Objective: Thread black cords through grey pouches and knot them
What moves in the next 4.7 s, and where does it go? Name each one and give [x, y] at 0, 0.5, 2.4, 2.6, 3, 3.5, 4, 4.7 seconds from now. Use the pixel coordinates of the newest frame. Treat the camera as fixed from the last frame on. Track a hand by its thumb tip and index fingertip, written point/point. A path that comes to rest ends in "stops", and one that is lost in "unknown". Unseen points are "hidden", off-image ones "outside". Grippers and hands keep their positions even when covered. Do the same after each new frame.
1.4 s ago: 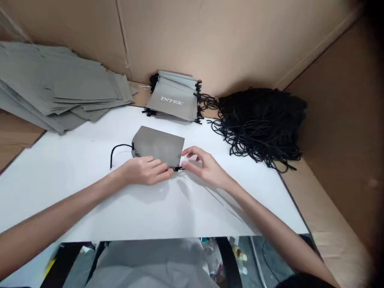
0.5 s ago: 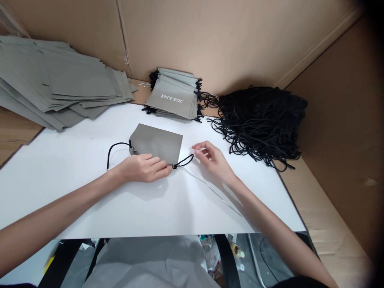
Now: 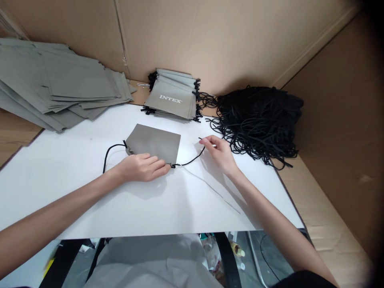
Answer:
grey INTEX pouch: [154, 145] [153, 144] [154, 151] [154, 151] [154, 151] [152, 148] [149, 144] [144, 138]
black drawstring cord: [193, 159] [197, 162] [197, 162] [197, 162] [197, 162] [194, 162] [204, 152] [205, 115]
thin wire threading needle: [211, 189] [205, 177] [278, 177] [278, 177] [278, 177] [278, 177] [278, 177] hidden
left hand: [166, 164]/[163, 167] [165, 165]/[164, 170] [138, 144]/[137, 140] [111, 150]/[113, 149] [116, 166]/[121, 163] [110, 163]/[118, 166] [95, 147]/[95, 149] [90, 113]/[81, 125]
right hand: [201, 139]/[199, 144] [196, 168]/[195, 171] unknown

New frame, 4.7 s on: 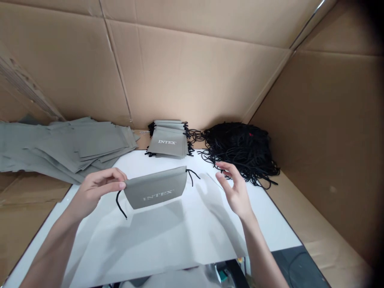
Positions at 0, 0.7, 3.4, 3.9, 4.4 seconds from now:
grey INTEX pouch: [156, 189] [160, 177] hidden hidden [157, 250]
black drawstring cord: [191, 174] [135, 196] hidden hidden hidden
left hand: [125, 181]/[119, 190] [134, 177]/[134, 179] unknown
right hand: [216, 173]/[215, 166] [191, 182]/[176, 178] unknown

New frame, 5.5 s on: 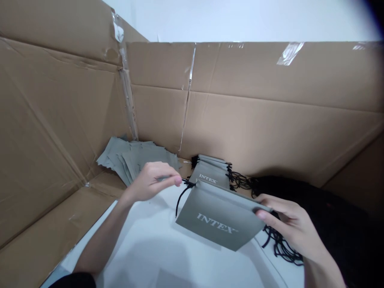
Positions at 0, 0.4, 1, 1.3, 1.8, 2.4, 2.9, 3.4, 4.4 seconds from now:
grey INTEX pouch: [219, 216] [216, 213] [200, 213] [193, 210] [189, 212] [181, 204] [182, 205] [186, 209] [182, 208]
black drawstring cord: [185, 186] [178, 177] [236, 207] [230, 212] [227, 200] [223, 200] [217, 214] [226, 221] [226, 213]
left hand: [181, 177]/[180, 187] [162, 167]/[159, 179] [191, 194]/[191, 192] [176, 191]/[166, 195] [171, 188]/[164, 190] [163, 180]/[158, 183] [163, 183]/[157, 185] [167, 186]/[163, 188] [168, 186]/[163, 188]
right hand: [254, 210]/[268, 225] [249, 207]/[260, 220] [221, 202]/[230, 211] [218, 202]/[223, 210] [231, 199]/[223, 197] [236, 206]/[231, 209] [231, 193]/[218, 200] [217, 203]/[220, 224] [235, 217]/[236, 225]

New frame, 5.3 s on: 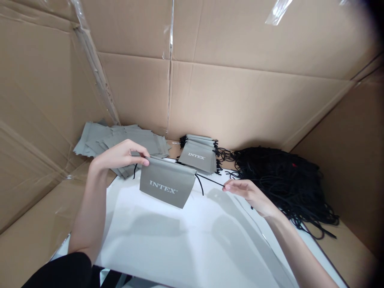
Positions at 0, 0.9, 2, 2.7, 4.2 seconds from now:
grey INTEX pouch: [167, 183] [196, 176] [213, 206] [219, 209] [209, 193]
black drawstring cord: [209, 181] [230, 191] [180, 184] [189, 172] [191, 180]
left hand: [151, 163]/[148, 166] [178, 169]/[175, 171] [190, 184]/[184, 190] [174, 164]/[173, 173] [188, 180]/[185, 185]
right hand: [225, 185]/[224, 190] [222, 182]/[218, 179] [200, 183]/[206, 189] [209, 179]/[212, 184] [204, 184]/[205, 183]

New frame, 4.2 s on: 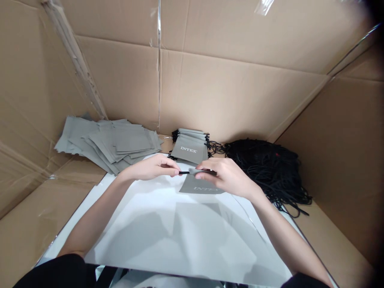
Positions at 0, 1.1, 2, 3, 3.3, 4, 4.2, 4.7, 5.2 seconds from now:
grey INTEX pouch: [201, 184] [184, 166] [164, 163] [145, 170] [152, 171] [150, 181] [155, 180] [158, 182] [155, 178]
black drawstring cord: [184, 172] hidden [193, 167] [179, 165] [182, 169] [182, 169] [184, 168] [180, 175] [183, 169]
left hand: [181, 172]/[178, 178] [176, 171]/[172, 168] [165, 159]/[165, 141] [153, 155]/[149, 157] [162, 160]/[157, 159] [166, 165]/[155, 162] [166, 164]/[155, 162] [172, 170]/[160, 166] [168, 165]/[156, 163]
right hand: [196, 175]/[197, 174] [188, 168]/[192, 167] [180, 165]/[180, 168] [192, 173]/[194, 179] [191, 169]/[189, 179] [186, 169]/[189, 180] [191, 169]/[194, 181] [177, 172]/[179, 173] [186, 171]/[187, 178]

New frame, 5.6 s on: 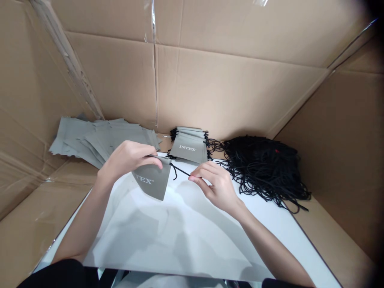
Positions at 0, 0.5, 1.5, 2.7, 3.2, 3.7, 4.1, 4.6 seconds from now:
grey INTEX pouch: [152, 178] [161, 185] [157, 176] [182, 193] [182, 208] [188, 216] [190, 176] [191, 160]
black drawstring cord: [181, 170] [185, 183] [189, 177] [222, 206] [219, 198] [231, 211] [236, 172] hidden
left hand: [164, 162]/[152, 163] [173, 174]/[161, 170] [167, 165]/[154, 161] [162, 178]/[164, 185] [154, 217]/[152, 212] [157, 206]/[155, 210] [161, 163]/[154, 145] [184, 158]/[184, 144]
right hand: [191, 176]/[191, 183] [189, 174]/[182, 173] [203, 187]/[204, 193] [204, 193]/[205, 194] [208, 204]/[213, 205] [222, 218]/[230, 219] [221, 165]/[221, 150] [192, 164]/[191, 156]

